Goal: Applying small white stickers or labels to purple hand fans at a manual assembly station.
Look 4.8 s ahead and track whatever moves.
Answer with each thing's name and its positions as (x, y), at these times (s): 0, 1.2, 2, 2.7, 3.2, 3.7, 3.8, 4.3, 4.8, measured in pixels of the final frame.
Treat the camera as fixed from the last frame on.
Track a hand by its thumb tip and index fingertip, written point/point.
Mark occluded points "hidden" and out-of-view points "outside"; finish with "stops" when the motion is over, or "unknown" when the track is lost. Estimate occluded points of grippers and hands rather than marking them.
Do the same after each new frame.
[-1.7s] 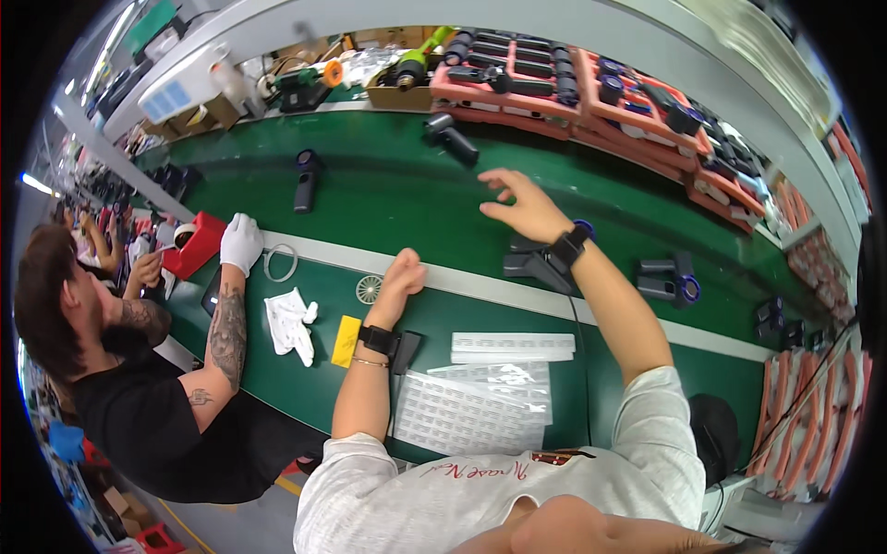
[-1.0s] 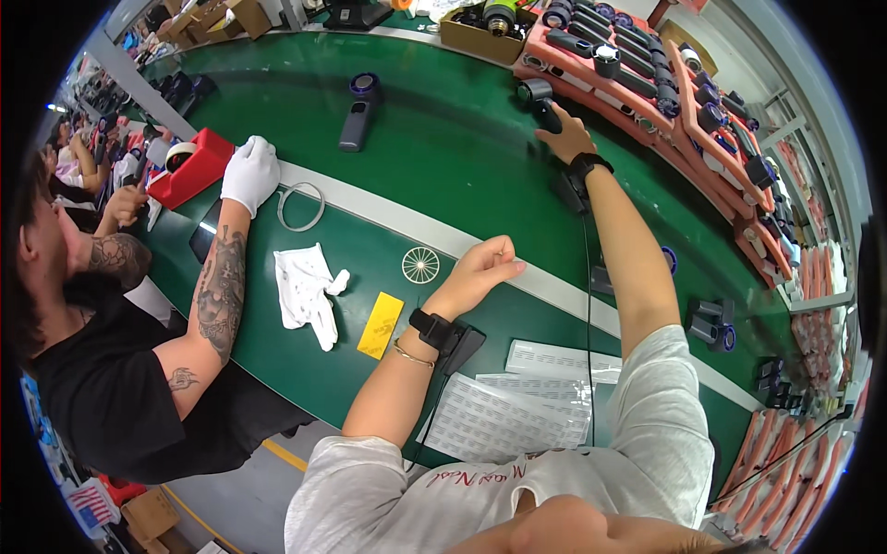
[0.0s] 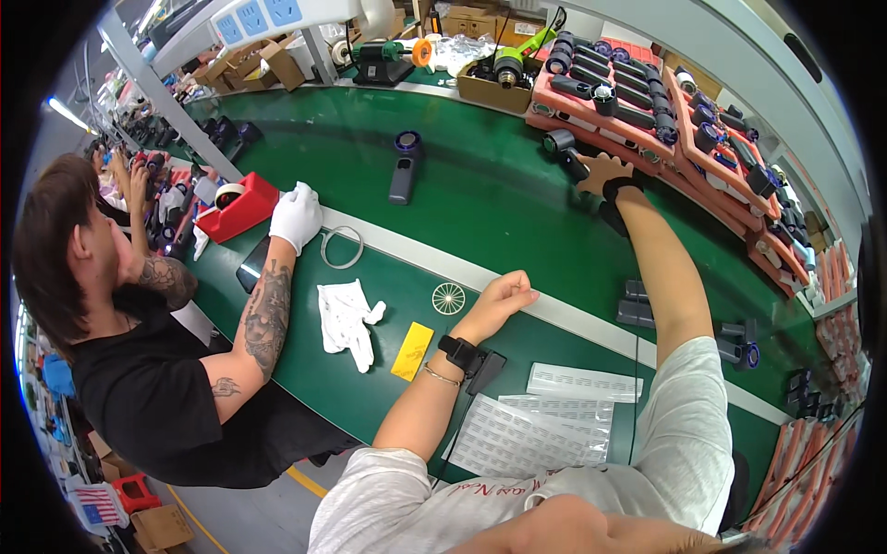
dark gray hand fan: (565, 155) (705, 135) (732, 153) stops
white label strip: (585, 384) (585, 384) (585, 384) (572, 388) (606, 388) (620, 400) (623, 405) (619, 423) (621, 415)
left hand: (538, 295)/(518, 300) (527, 291)/(511, 297) (524, 298)/(508, 302) (531, 369)/(529, 352) (560, 374)/(552, 364) (572, 380)/(562, 376) (584, 386)/(575, 382) (596, 404)/(590, 400) (569, 384)/(563, 379)
right hand: (582, 192)/(580, 157) (708, 171)/(693, 169) (732, 204)/(726, 193) (599, 391)/(598, 372) (640, 379)/(638, 371) (656, 395)/(658, 384) (652, 394)/(659, 379) (635, 413)/(645, 403) (660, 412)/(674, 404)

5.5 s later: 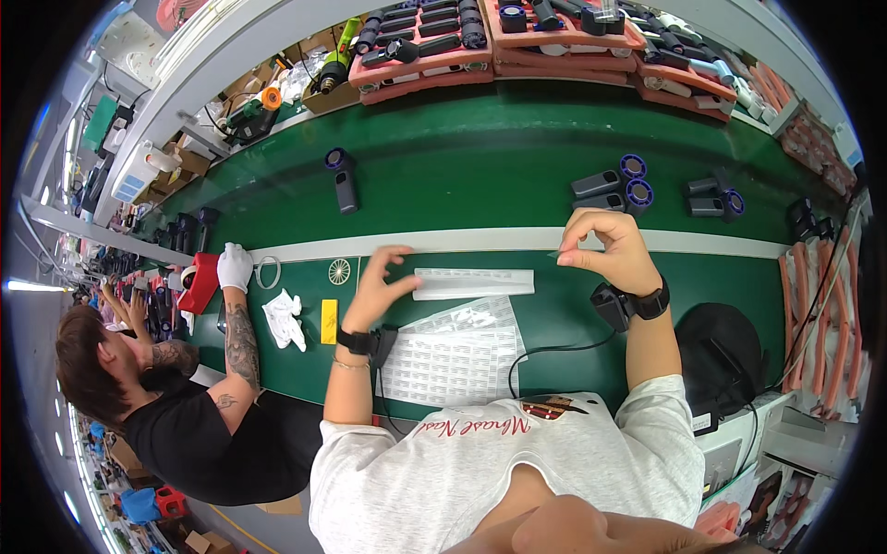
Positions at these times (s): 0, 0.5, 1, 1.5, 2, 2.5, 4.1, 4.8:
white label strip: (474, 283) (474, 283) (474, 283) (474, 283) (474, 283) (474, 283) (465, 248) (457, 265)
purple and gray hand fan: (342, 180) (345, 177) (389, 194) (399, 217) (400, 209) (466, 176) (480, 190) (480, 190)
left hand: (416, 279)/(408, 254) (366, 184)/(341, 184) (362, 202)/(408, 162) (369, 230)/(412, 177) (369, 214)/(427, 175) (463, 179)/(463, 170) (408, 259)/(388, 231) (421, 263)/(420, 260)
right hand: (561, 265)/(568, 253) (561, 230)/(567, 222) (458, 246)/(459, 236) (453, 262)/(455, 255) (440, 253)/(457, 246) (547, 179)/(551, 196) (496, 257)/(492, 245) (494, 268)/(497, 262)

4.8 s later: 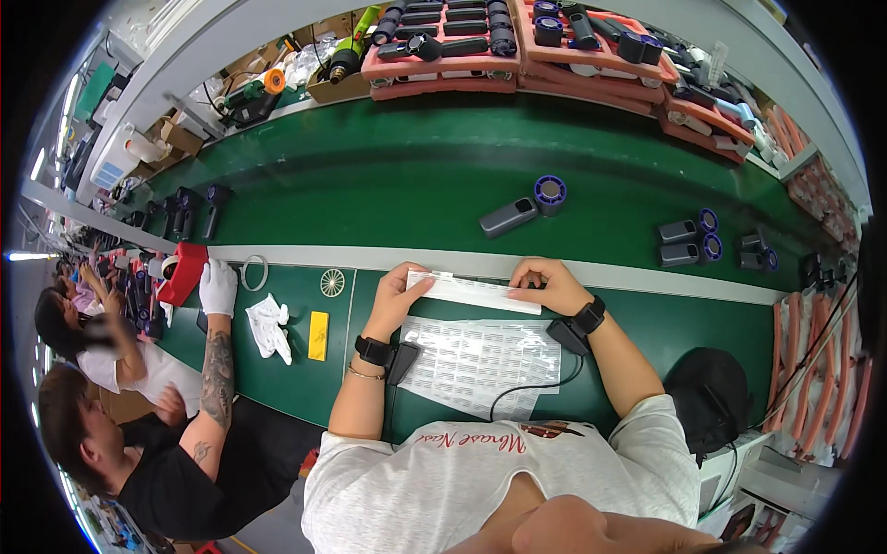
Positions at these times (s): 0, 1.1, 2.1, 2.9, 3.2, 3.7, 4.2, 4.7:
white label strip: (474, 292) (479, 311) (489, 298) stops
left hand: (431, 281)/(429, 277) (445, 295)/(441, 289) (443, 280)/(450, 272) (445, 278)/(452, 272) (445, 278)/(452, 272) (445, 280)/(451, 272) (442, 284)/(447, 273) (233, 454)/(116, 434)
right hand: (511, 296)/(514, 289) (515, 316)/(496, 286) (534, 260)/(515, 241) (534, 261)/(516, 238) (533, 266)/(516, 239) (533, 267)/(516, 240) stops

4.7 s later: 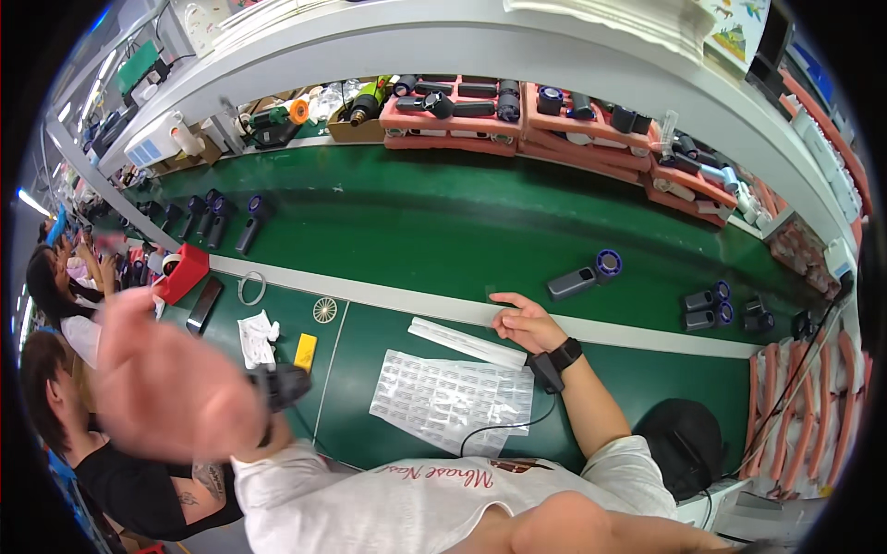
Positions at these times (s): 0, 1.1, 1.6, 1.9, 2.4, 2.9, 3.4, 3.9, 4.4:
left hand: (239, 398)/(136, 343) (198, 506)/(77, 462) (245, 515)/(115, 471) (260, 536)/(130, 511) (561, 448)/(591, 454) (572, 412)/(598, 392) (523, 424)/(537, 393) (471, 418)/(483, 375) (438, 404)/(456, 346)

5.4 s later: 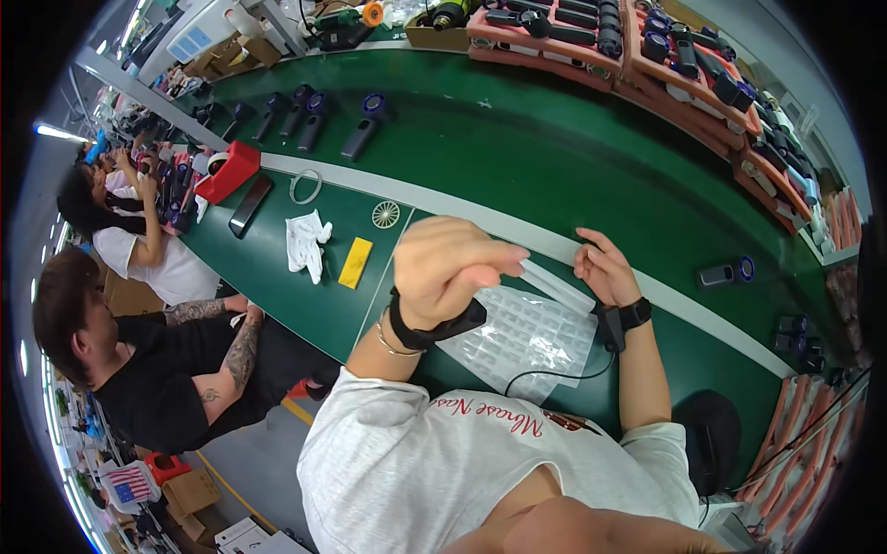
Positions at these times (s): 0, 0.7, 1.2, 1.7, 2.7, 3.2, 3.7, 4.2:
left hand: (509, 283)/(519, 248) (523, 356)/(524, 292) (540, 347)/(538, 316) (543, 358)/(541, 353) (545, 349)/(559, 349) (550, 348)/(569, 347) (554, 356)/(561, 341) (549, 377)/(568, 372)

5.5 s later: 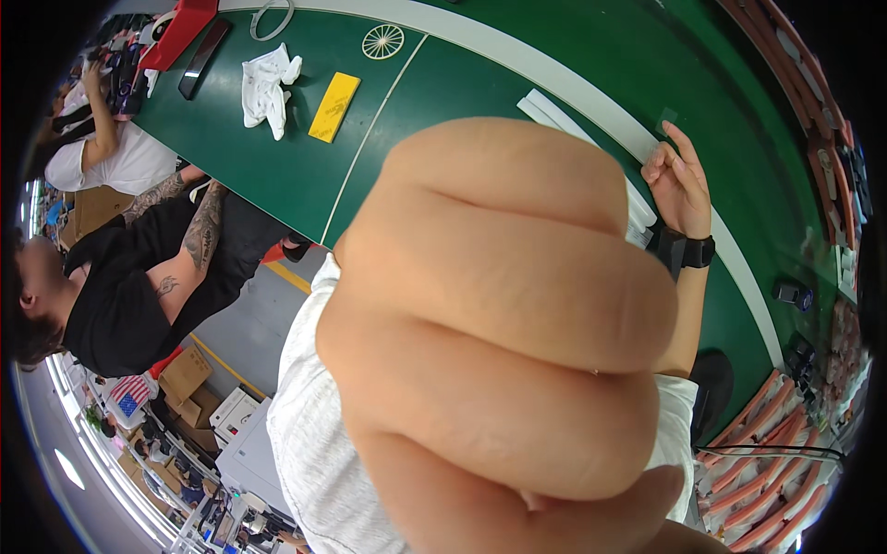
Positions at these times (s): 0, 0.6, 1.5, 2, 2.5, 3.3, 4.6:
purple and gray hand fan: hidden hidden hidden hidden hidden outside (682, 53)
left hand: (572, 499)/(665, 432) (647, 539)/(725, 463) (676, 276)/(697, 279) (674, 292)/(701, 321) (672, 297)/(698, 326) outside unknown

